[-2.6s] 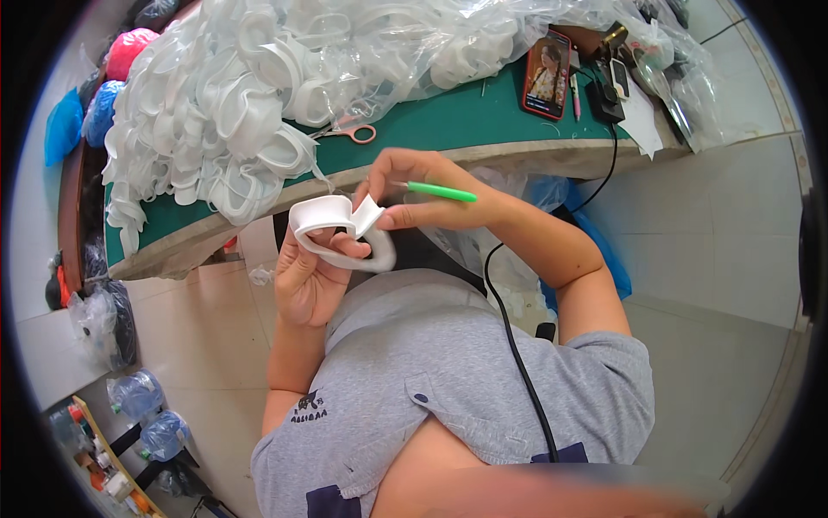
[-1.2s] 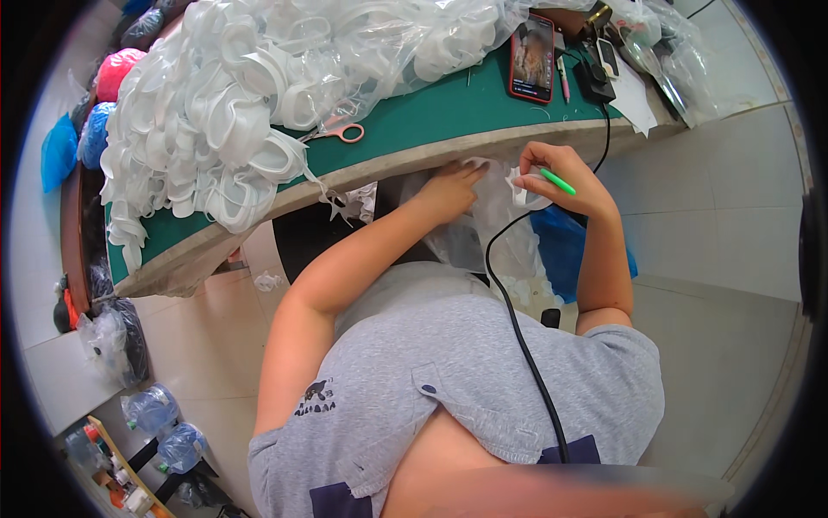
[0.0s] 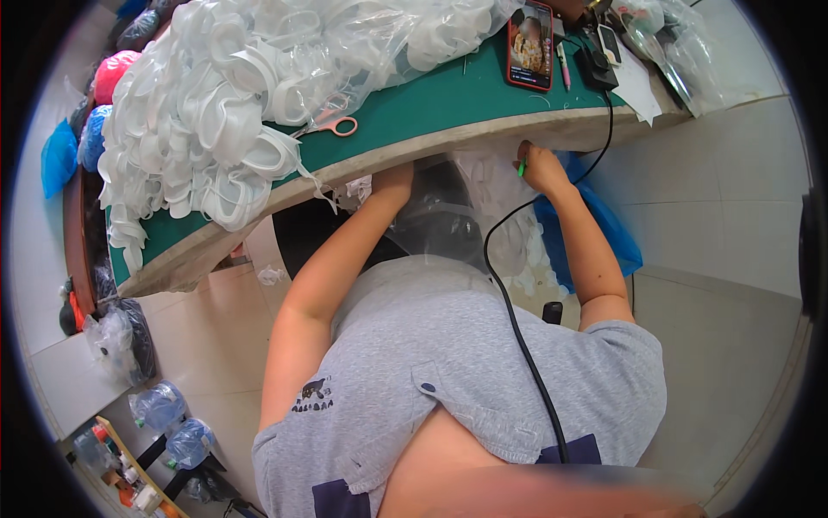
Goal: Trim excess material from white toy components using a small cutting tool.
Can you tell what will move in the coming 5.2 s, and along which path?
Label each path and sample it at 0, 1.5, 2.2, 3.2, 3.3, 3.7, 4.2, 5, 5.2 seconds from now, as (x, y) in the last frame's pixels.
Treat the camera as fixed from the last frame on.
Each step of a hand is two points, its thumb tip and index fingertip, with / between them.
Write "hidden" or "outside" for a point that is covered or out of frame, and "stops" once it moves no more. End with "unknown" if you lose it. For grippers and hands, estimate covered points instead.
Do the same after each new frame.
green-handled cutting tool: (521, 168) (356, 194) (318, 176) (397, 195) (398, 193) (393, 165) (395, 122) (390, 149) (358, 177)
white goggle-shaped component: hidden (251, 160) (230, 139) (281, 208) (280, 208) (300, 213) (303, 196) (268, 198) (268, 200)
white molded component with loose trim: hidden (236, 194) (240, 188) (215, 209) stops
clear plastic bag: (472, 214) (363, 248) stops
left hand: (408, 157)/(405, 139) (235, 206)/(208, 215) (248, 211)/(236, 218) (269, 223)/(290, 185) (271, 219)/(293, 182) (266, 219)/(283, 185) (257, 211)/(283, 172) (244, 214)/(248, 186) (248, 213)/(255, 182)
right hand: (519, 164)/(525, 156) (318, 183)/(302, 179) (303, 155)/(279, 149) (339, 174)/(313, 157) (337, 173)/(311, 154) (328, 151)/(329, 162) (338, 113)/(327, 134) (329, 131)/(323, 124) (313, 185)/(304, 183)

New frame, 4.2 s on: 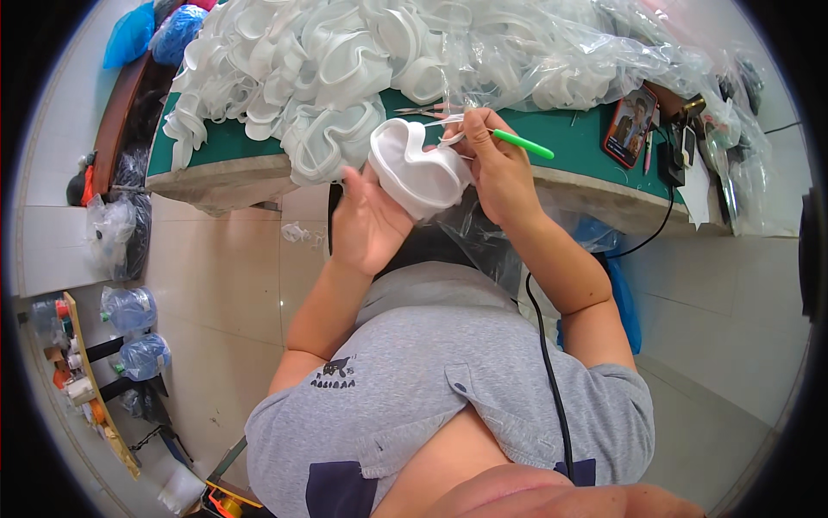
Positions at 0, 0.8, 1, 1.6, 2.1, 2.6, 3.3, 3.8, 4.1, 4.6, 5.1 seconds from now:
green-handled cutting tool: (520, 142) (508, 164) (472, 175) (456, 203) (477, 179) (463, 209) (478, 177) (472, 192) (464, 198) (585, 94) (633, 98)
white goggle-shaped component: (418, 168) (371, 155) (380, 157) (414, 212) (407, 214) (297, 162) (367, 156) (364, 152) (362, 152) (385, 196) (417, 174)
translucent white scrap strip: hidden hidden hidden hidden hidden hidden hidden hidden hidden (476, 85) (520, 85)
left hand: (356, 162)/(394, 138) (336, 159)/(349, 136) (344, 160)/(360, 135) (416, 229)/(395, 157) (390, 213)/(388, 205) (248, 162)/(268, 134) (340, 171)/(365, 138) (358, 177)/(352, 142) (363, 175)/(355, 147) (286, 172)/(367, 182) (395, 205)/(412, 172)
right hand: (475, 111)/(454, 124) (463, 123)/(456, 114) (428, 163)/(418, 158) (418, 204)/(421, 192) (433, 182)/(436, 176) (435, 206)/(436, 197) (419, 174)/(416, 162) (408, 182)/(410, 170) (398, 184)/(403, 168) (547, 75)/(538, 67) (593, 66)/(585, 61)

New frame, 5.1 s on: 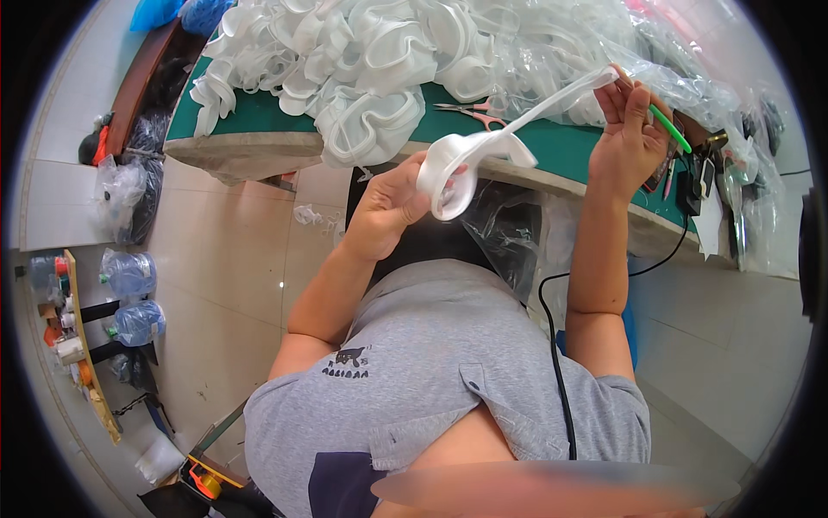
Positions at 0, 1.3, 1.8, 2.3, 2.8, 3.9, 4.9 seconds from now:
green-handled cutting tool: (666, 126) (477, 204) (494, 185) (604, 237) (621, 224) (432, 158) (451, 197)
white goggle-shaped component: (459, 168) (390, 152) (404, 163) (584, 258) hidden hidden hidden
white molded component with loose trim: (370, 123) (370, 123) (370, 123) (370, 123) (370, 123) (364, 142) (389, 137)
translucent white scrap strip: (563, 97) (442, 213) hidden hidden hidden hidden hidden
left hand: (431, 197)/(450, 167) (346, 141)/(352, 147) (365, 147)/(371, 149) (365, 176)/(378, 168) (317, 158)/(319, 147) (338, 164)/(350, 136) (391, 170)/(393, 142)
right hand: (634, 90)/(626, 84) (466, 221)/(461, 217) (462, 194)/(469, 176) (594, 243)/(597, 232) (598, 217)/(592, 208) (414, 140)/(405, 128) (424, 161)/(415, 148)

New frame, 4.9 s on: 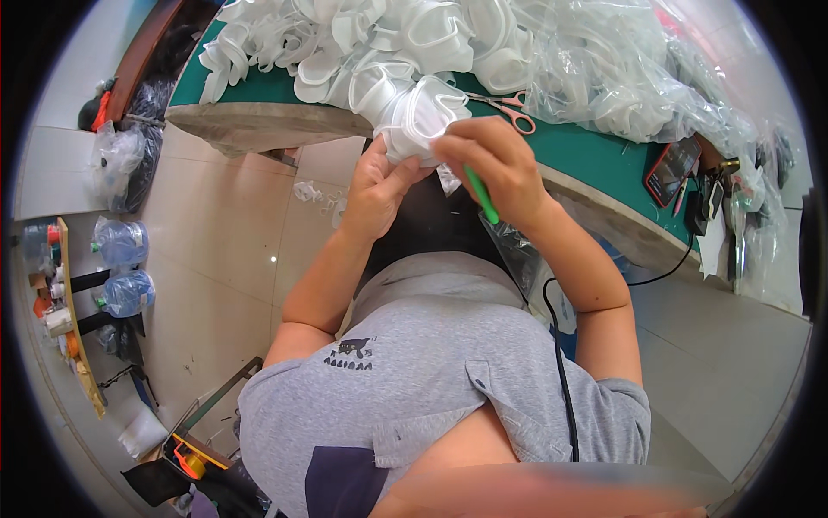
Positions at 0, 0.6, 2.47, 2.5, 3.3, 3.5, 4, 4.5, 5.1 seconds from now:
green-handled cutting tool: (479, 192) (474, 182) (473, 83) (466, 74) (534, 238) (566, 145) (542, 164) (541, 196) (526, 122)
white molded component with loose trim: (422, 122) (424, 119) (414, 117) (416, 114) (447, 144) (452, 161) (459, 158) (442, 176) (431, 181)
left hand: (415, 156)/(418, 127) (425, 151)/(429, 128) (407, 135)/(408, 113) (417, 134)/(420, 111) (436, 110)/(444, 90) (451, 141)/(453, 105) (441, 148)/(438, 113) (443, 175)/(439, 138) (400, 157)/(421, 145)
right hand: (453, 151)/(447, 136) (457, 148)/(448, 125) (461, 61)/(456, 44) (460, 56)/(454, 38) (515, 191)/(509, 180) (541, 111)/(533, 93) (515, 130)/(512, 119) (517, 166)/(516, 154) (531, 114)/(523, 97)

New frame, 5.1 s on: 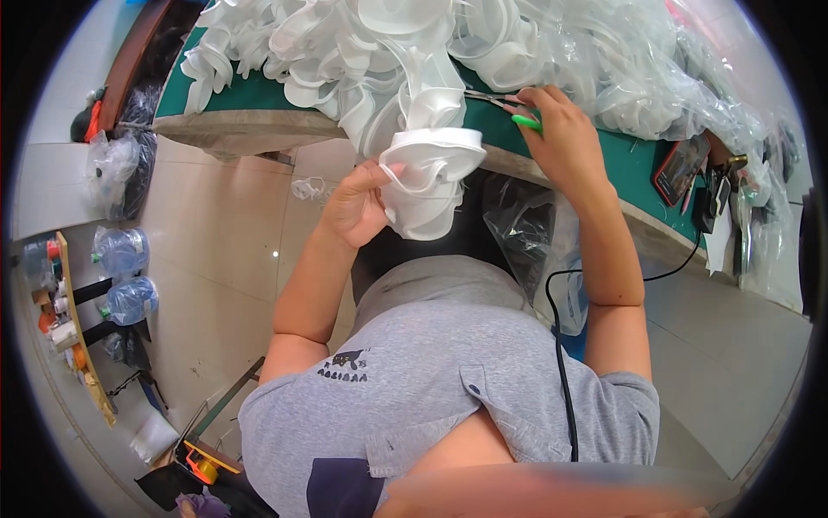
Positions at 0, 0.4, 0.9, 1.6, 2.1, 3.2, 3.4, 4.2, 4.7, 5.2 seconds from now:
green-handled cutting tool: (525, 122) (529, 114) (533, 129) (559, 67) (415, 113) (539, 156) (530, 161) stops
pink scissors: (502, 101) (503, 115) (504, 121) (540, 63) (386, 112) (514, 155) (505, 157) (501, 159) stops
white molded component with loose trim: (427, 181) (421, 204) (417, 187) (370, 166) (407, 158) (420, 169) (415, 169) (413, 173) (414, 175) (419, 180)
left hand: (392, 165)/(414, 150) (397, 173)/(420, 137) (377, 170)/(418, 161) (356, 155)/(374, 83) (457, 192)/(450, 154) (419, 143)/(426, 119) (417, 147)/(409, 119) (423, 160)/(410, 124) (420, 160)/(417, 126) (440, 175)/(429, 130)
right hand: (530, 113)/(522, 95) (529, 128)/(519, 102) (530, 133)/(522, 117) (541, 91)/(530, 64) (418, 123)/(413, 90) (523, 169)/(518, 163) (514, 176)/(509, 165) (516, 174)/(504, 165) (516, 173)/(501, 159) (528, 165)/(510, 153)

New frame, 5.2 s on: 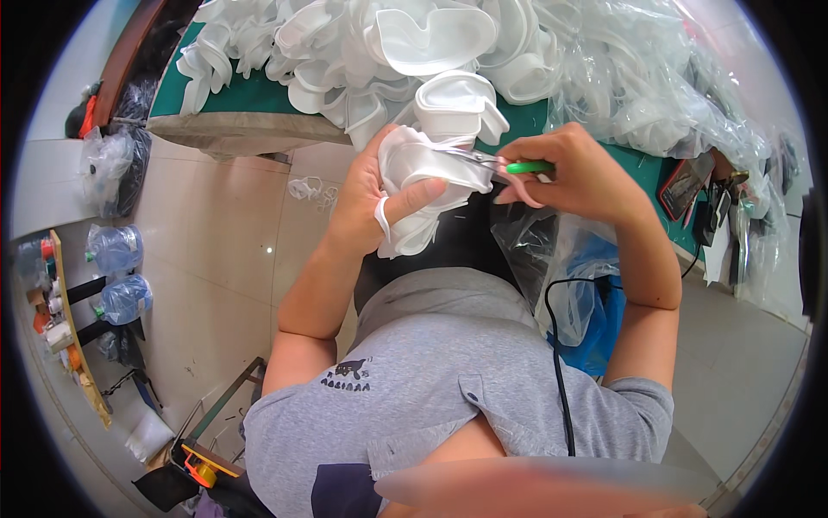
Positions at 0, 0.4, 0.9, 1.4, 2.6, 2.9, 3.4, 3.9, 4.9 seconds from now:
green-handled cutting tool: (525, 167) (494, 117) (519, 143) hidden (576, 159) (606, 164) (602, 174) (584, 180) (537, 229)
pink scissors: (498, 166) (478, 129) (497, 136) (672, 126) (564, 156) (590, 172) hidden hidden (599, 172)
white molded component with loose trim: (422, 188) (429, 185) (451, 204) (471, 160) (458, 140) (465, 167) (443, 156) (430, 147) (437, 155)
left hand: (443, 185)/(432, 138) (443, 185)/(448, 151) (453, 139)/(486, 126) (400, 140)/(442, 132) (409, 154)/(427, 126) (448, 159)/(460, 138) (414, 148)/(425, 127) (392, 148)/(407, 120) (422, 167)/(423, 139)
right hand: (528, 174)/(510, 162) (475, 121)/(461, 95) (501, 162)/(503, 134) (680, 98)/(665, 80) (573, 168)/(577, 148) (581, 174)/(592, 154) (556, 175)/(565, 178) (569, 154)/(550, 177) (495, 174)/(500, 166)

